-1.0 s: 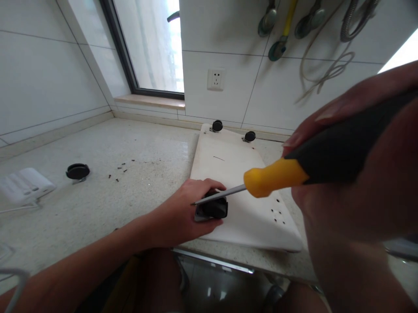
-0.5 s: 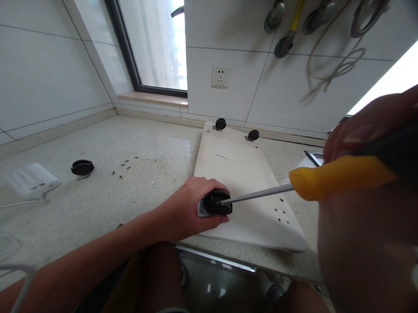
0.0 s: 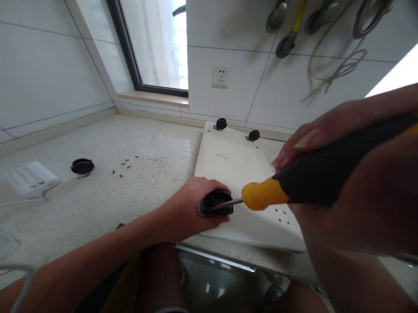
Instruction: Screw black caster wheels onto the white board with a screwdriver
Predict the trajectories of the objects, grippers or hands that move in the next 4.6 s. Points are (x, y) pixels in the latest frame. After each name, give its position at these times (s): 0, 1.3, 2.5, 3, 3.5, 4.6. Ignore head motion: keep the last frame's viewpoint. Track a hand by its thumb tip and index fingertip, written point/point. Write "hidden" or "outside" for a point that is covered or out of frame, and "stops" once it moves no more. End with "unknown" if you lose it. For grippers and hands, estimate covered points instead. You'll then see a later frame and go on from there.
yellow and black screwdriver: (274, 190) hidden (240, 192) hidden hidden (231, 183)

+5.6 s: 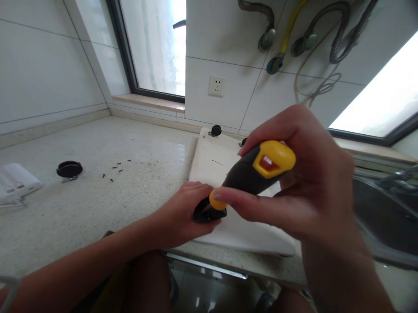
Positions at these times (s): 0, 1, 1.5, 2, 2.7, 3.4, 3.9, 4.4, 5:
yellow and black screwdriver: (225, 190) (229, 197) (310, 230) (327, 253) (336, 259) outside outside outside outside
black caster wheel: (209, 211) (208, 207) (209, 197) (207, 196) (207, 196) (207, 196) (207, 196) (207, 196) (204, 193)
small black screw: hidden hidden hidden hidden hidden (202, 269) outside outside (221, 261)
left hand: (218, 220)/(221, 207) (219, 220)/(219, 206) (222, 220)/(224, 192) (185, 181)/(188, 177) (108, 184)/(116, 186) (204, 286)/(194, 244) outside outside/(234, 307) (222, 213)/(222, 196)
right hand: (190, 186)/(211, 141) (232, 164)/(260, 142) (331, 246)/(356, 264) (335, 255)/(353, 268) (352, 268)/(363, 277) outside outside outside outside

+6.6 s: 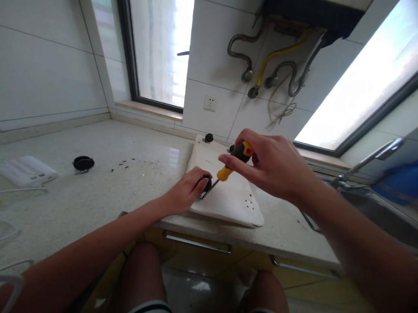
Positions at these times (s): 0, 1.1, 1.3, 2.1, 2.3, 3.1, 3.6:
yellow and black screwdriver: (226, 170) (227, 172) (231, 177) (234, 175) (231, 175) (230, 176) (225, 181)
right hand: (220, 158)/(238, 154) (223, 165)/(236, 157) (225, 183)/(230, 160) (228, 170)/(248, 166) (229, 164)/(258, 165) (233, 176)/(239, 165) (226, 179)/(245, 172)

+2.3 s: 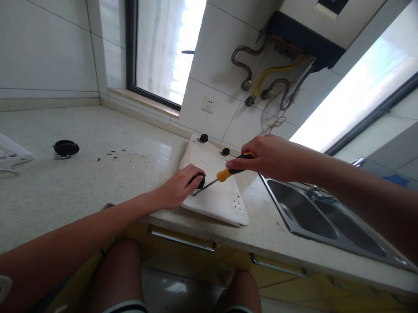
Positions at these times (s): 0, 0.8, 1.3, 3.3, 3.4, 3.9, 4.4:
small black screw: hidden hidden hidden hidden hidden (117, 158) (141, 173)
left hand: (202, 177)/(206, 178) (203, 177)/(206, 178) (204, 177)/(206, 179) (105, 161)/(101, 155) unknown
right hand: (226, 164)/(251, 167) (229, 174)/(234, 166) (223, 176)/(240, 173) unknown

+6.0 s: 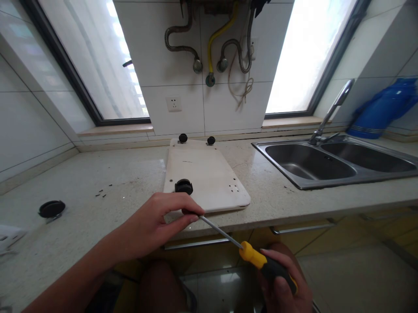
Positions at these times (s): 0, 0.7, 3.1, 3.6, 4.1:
yellow and black screwdriver: (256, 257) (246, 140) (192, 156) (191, 153) (190, 152)
black caster wheel: (184, 187) (181, 190) (172, 192) stops
small black screw: (199, 216) (186, 146) hidden hidden hidden
left hand: (195, 215)/(205, 215) (187, 193)/(191, 184) (179, 194)/(177, 177) stops
right hand: (274, 276)/(262, 255) (257, 129)/(258, 133) (176, 113)/(193, 129) (227, 95)/(202, 138) (165, 121)/(187, 135)

